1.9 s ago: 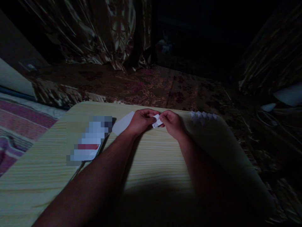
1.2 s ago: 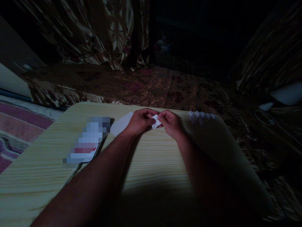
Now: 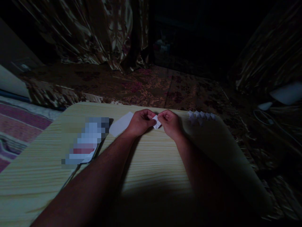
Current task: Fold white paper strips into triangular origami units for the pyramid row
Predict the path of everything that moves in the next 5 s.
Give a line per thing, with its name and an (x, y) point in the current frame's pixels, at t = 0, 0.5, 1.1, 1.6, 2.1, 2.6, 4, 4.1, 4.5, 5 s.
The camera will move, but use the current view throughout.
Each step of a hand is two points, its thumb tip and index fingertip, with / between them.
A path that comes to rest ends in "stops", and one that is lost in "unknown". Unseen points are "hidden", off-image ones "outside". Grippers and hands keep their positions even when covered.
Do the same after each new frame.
left hand: (158, 122)/(155, 117) (158, 123)/(156, 118) (158, 123)/(156, 118) (158, 123)/(156, 119) (156, 117)/(155, 119) (155, 115)/(154, 116) stops

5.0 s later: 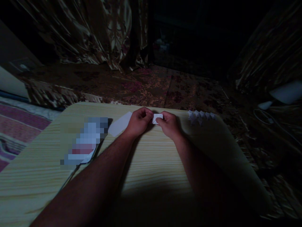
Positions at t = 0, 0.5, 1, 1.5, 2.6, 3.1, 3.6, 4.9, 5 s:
small folded white origami paper: (157, 119) (156, 119) (156, 119) (157, 119) (157, 120) (156, 117) (155, 117) (153, 113) (153, 113)

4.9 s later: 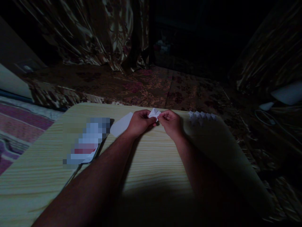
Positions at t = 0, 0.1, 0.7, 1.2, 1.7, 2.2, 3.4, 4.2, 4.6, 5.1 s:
left hand: (158, 119)/(155, 118) (158, 119)/(156, 119) (156, 118)/(156, 119) (156, 117)/(156, 120) (156, 115)/(156, 117) (156, 115)/(156, 118) (157, 118)/(153, 113) stops

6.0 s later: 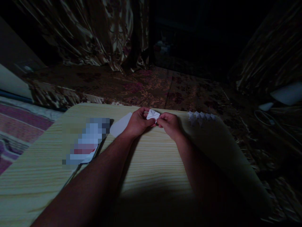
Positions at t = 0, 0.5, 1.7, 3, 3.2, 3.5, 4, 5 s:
left hand: (157, 121)/(152, 113) (157, 122)/(152, 113) (159, 120)/(158, 119) (160, 124)/(158, 123) (160, 124)/(158, 123) (160, 124)/(158, 123) (159, 121)/(157, 122) (157, 121)/(156, 122)

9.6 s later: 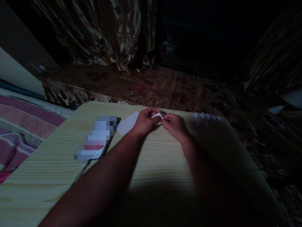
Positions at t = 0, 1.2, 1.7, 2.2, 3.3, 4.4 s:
small folded white origami paper: (158, 118) (159, 122) (158, 125) (159, 127) (163, 126) (163, 126)
left hand: (162, 118)/(161, 113) (161, 117)/(158, 120) (161, 120)/(159, 122) (162, 122)/(160, 124) stops

